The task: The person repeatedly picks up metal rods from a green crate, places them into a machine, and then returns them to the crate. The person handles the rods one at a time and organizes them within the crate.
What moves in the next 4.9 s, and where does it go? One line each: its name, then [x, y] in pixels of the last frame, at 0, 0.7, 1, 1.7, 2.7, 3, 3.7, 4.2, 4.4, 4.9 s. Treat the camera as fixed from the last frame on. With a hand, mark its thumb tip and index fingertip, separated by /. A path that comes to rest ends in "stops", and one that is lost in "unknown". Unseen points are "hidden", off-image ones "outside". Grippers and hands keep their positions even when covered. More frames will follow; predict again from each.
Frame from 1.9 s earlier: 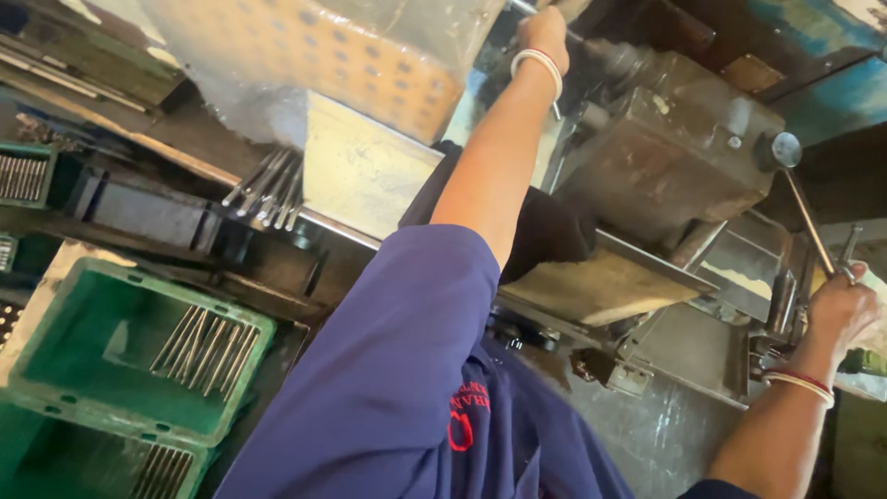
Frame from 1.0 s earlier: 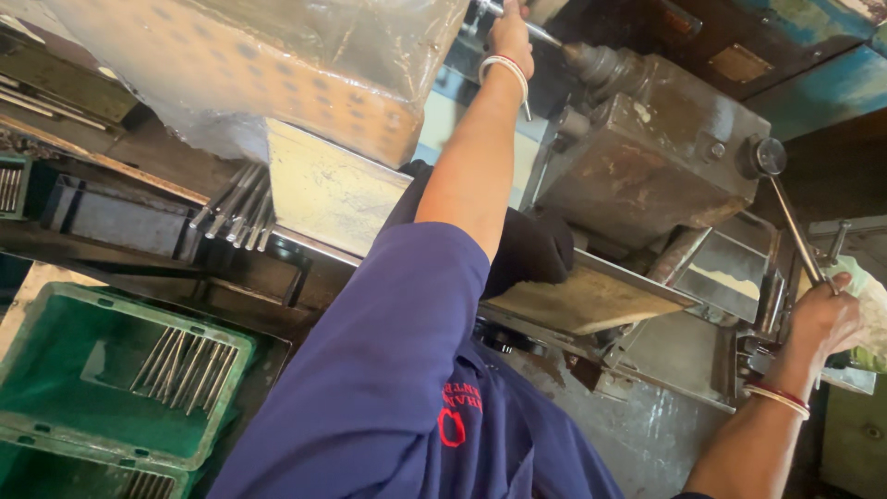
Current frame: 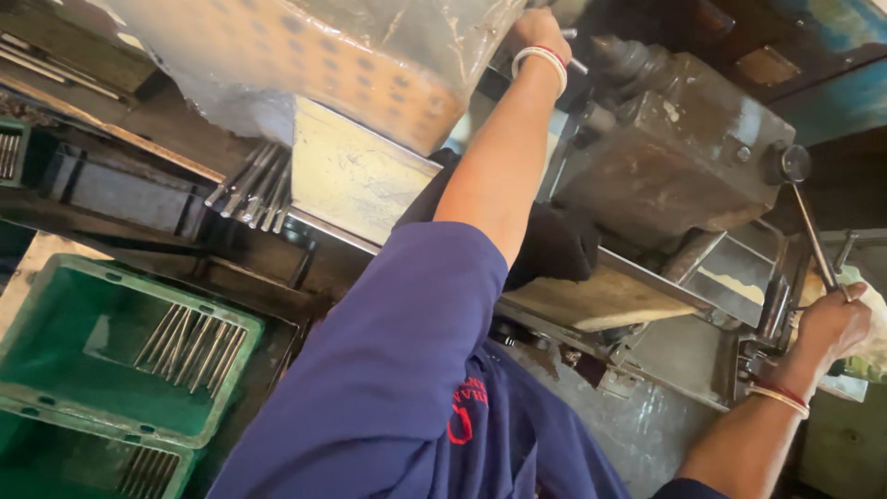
steel rod: [561, 33] [552, 26] [560, 21] hidden outside outside outside outside outside outside
small metal clamp: [574, 61] hidden hidden hidden [152, 361] [85, 396] [58, 432] [84, 438] [79, 445] [49, 419]
thin metal T-wrench: [844, 258] [840, 258] [843, 258] hidden hidden hidden [133, 438] [96, 441] [84, 450] hidden
left hand: [536, 4]/[526, 9] [540, 55]/[542, 36] [544, 50]/[543, 37] [577, 46]/[570, 46] [179, 373]/[144, 349] [91, 383]/[101, 385] [55, 417]/[63, 422] [69, 414]/[79, 429] [69, 422]/[74, 443] [15, 409]/[51, 414]
right hand: [866, 282]/[836, 300] [872, 278]/[836, 299] [861, 284]/[830, 304] [796, 395]/[819, 398] [543, 394]/[541, 384] [369, 385]/[385, 378] [108, 410]/[123, 427] [91, 441]/[95, 437] [84, 455]/[85, 453] [93, 439]/[98, 426]

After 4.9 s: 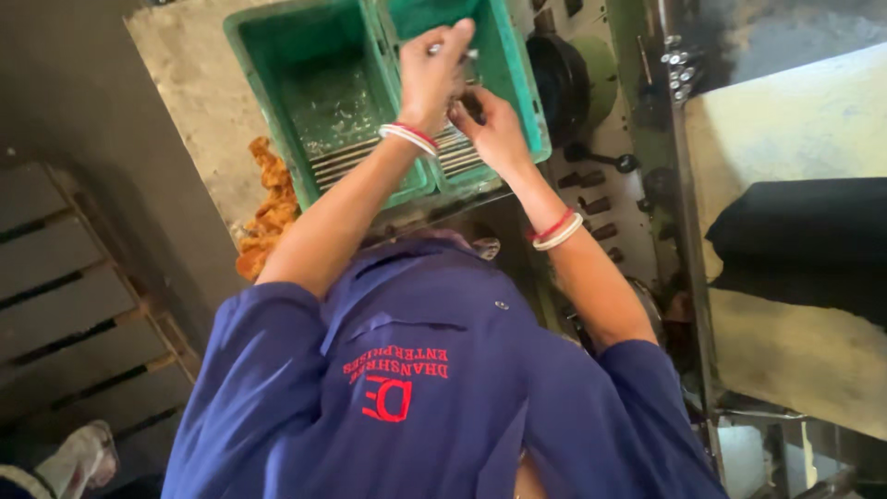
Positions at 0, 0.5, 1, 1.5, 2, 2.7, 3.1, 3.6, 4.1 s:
steel rod: [438, 53] [382, 101] [329, 148] stops
steel rod: hidden [475, 155] [474, 146] [439, 97] [462, 116] [460, 70] [464, 91] [424, 162] [488, 123]
small metal clamp: [455, 55] hidden hidden hidden [445, 94] [461, 69] [472, 96] [483, 130] [492, 126]
thin metal T-wrench: hidden hidden hidden hidden hidden [490, 154] [531, 134] [548, 120] [498, 176]
left hand: [460, 23]/[458, 54] [373, 111]/[365, 103] [361, 113]/[358, 109] [421, 65]/[419, 87] [450, 66]/[461, 82] [491, 70]/[480, 52] [502, 84]/[486, 112] [509, 109]/[483, 131] [520, 132]/[494, 140]
right hand: [460, 101]/[464, 96] [499, 145]/[498, 131] [494, 143]/[500, 134] [458, 131]/[453, 147] [479, 146]/[488, 151] [488, 151]/[489, 162] [506, 152]/[514, 143] [507, 155]/[516, 141] [478, 182]/[514, 205]

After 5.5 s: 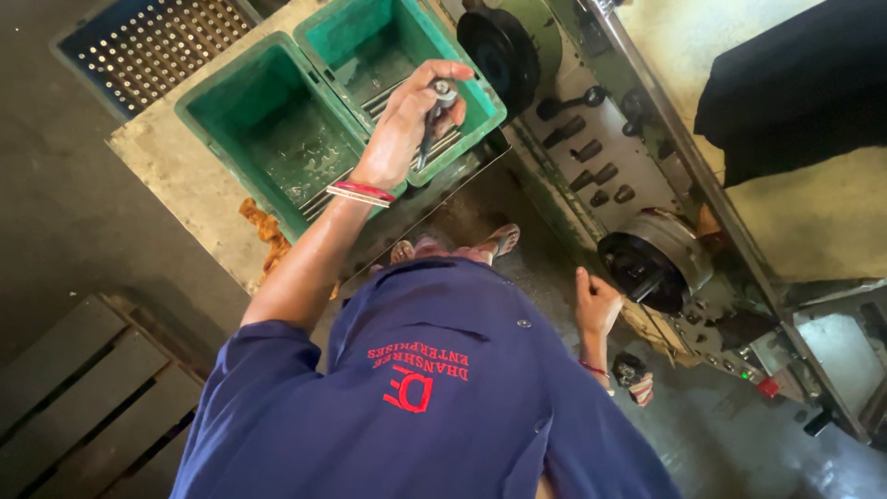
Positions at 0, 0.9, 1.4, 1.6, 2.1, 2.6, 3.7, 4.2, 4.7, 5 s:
steel rod: [431, 125] outside [822, 11] [856, 21] outside outside outside hidden hidden hidden
small metal clamp: [443, 93] outside hidden hidden hidden outside [868, 83] outside hidden hidden
left hand: [430, 98]/[467, 79] outside outside outside outside outside outside outside outside/[880, 37] outside
right hand: [581, 268]/[587, 289] [773, 344]/[779, 352] outside outside outside outside outside outside outside outside

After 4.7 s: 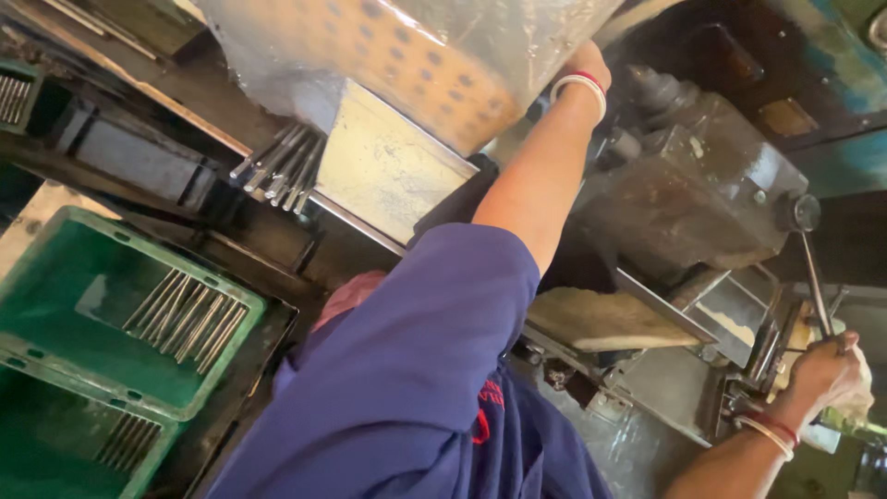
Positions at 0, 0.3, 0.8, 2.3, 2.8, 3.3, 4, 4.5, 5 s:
steel rod: hidden hidden [599, 68] hidden [412, 347] [95, 358] [12, 440] [6, 452] [81, 428]
metal machine lever: [815, 284] [808, 282] [801, 281] [795, 382] stops
small metal clamp: hidden hidden hidden hidden [414, 345] [93, 355] outside outside [54, 403]
left hand: [581, 71]/[569, 51] [586, 48]/[577, 13] [588, 58]/[583, 33] [718, 57]/[724, 55] [438, 393]/[409, 337] [102, 352]/[110, 339] outside/[14, 396] outside [86, 377]/[89, 391]
right hand: [860, 333]/[820, 350] [851, 330]/[809, 343] [851, 328]/[815, 340] [583, 399]/[572, 388] [535, 440]/[528, 428] [367, 373]/[374, 360] [520, 396]/[539, 404] [587, 415]/[576, 389] [353, 374]/[368, 365]

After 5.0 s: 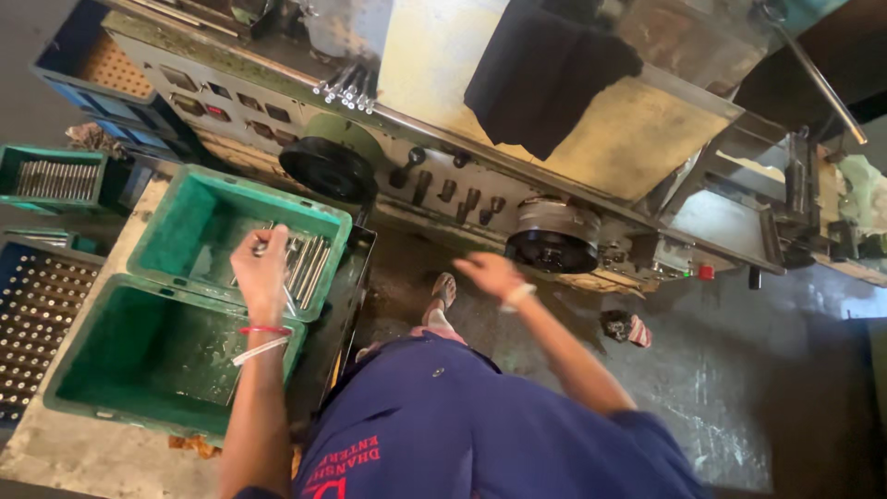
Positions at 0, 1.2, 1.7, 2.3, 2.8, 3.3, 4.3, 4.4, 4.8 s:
steel rod: [274, 274] [250, 263] [263, 269] [256, 311] [209, 264] [268, 348] hidden hidden hidden
steel rod: hidden hidden hidden hidden hidden [318, 274] [254, 277] [264, 279] [272, 272]
small metal clamp: [259, 248] [250, 262] [264, 268] [273, 262] [222, 255] hidden hidden hidden [252, 252]
left hand: [279, 227]/[280, 242] [258, 234]/[267, 253] [272, 236]/[268, 249] [276, 239]/[277, 260] [191, 236]/[214, 255] [251, 328]/[247, 327] [205, 278]/[233, 287] [199, 275]/[225, 283] [242, 254]/[256, 250]
right hand: [459, 265]/[468, 269] [289, 250]/[283, 272] [296, 244]/[293, 262] [289, 259]/[292, 257] [257, 285]/[252, 269] [324, 252]/[316, 247] [287, 277]/[299, 289] [295, 276]/[309, 282] [291, 286]/[301, 278]

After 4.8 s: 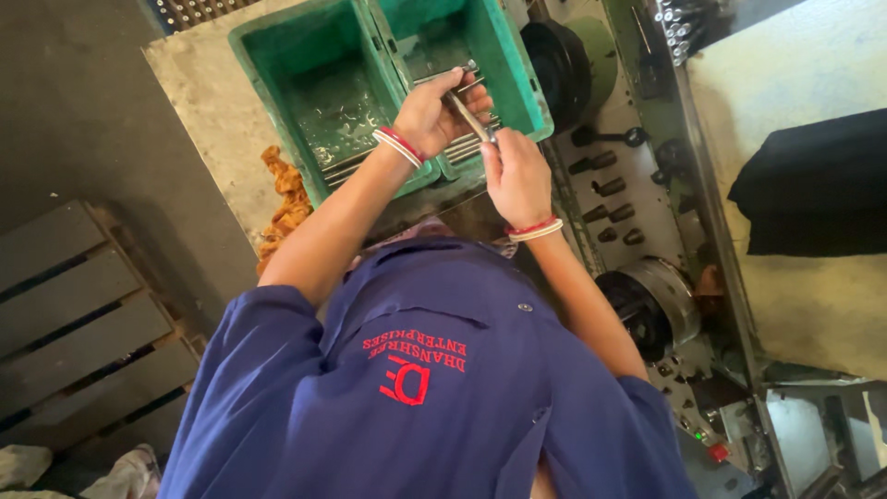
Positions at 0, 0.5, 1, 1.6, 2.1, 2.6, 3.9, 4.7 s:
steel rod: [470, 116] [466, 97] [438, 168] [505, 111] [386, 106] [509, 92] hidden hidden
small metal clamp: [463, 80] [467, 97] [491, 124] [510, 114] [379, 92] [527, 45] hidden hidden
thin metal T-wrench: hidden [511, 146] [556, 103] [519, 156] hidden hidden hidden outside
left hand: [455, 74]/[467, 82] [504, 86]/[482, 102] [511, 97]/[494, 126] [547, 111]/[515, 137] [374, 66]/[379, 82] [534, 10]/[541, 13] outside outside
right hand: [483, 146]/[496, 146] [512, 150]/[511, 153] [514, 147]/[520, 134] [508, 167]/[527, 200] [594, 251]/[597, 277] [604, 362]/[607, 367] outside outside

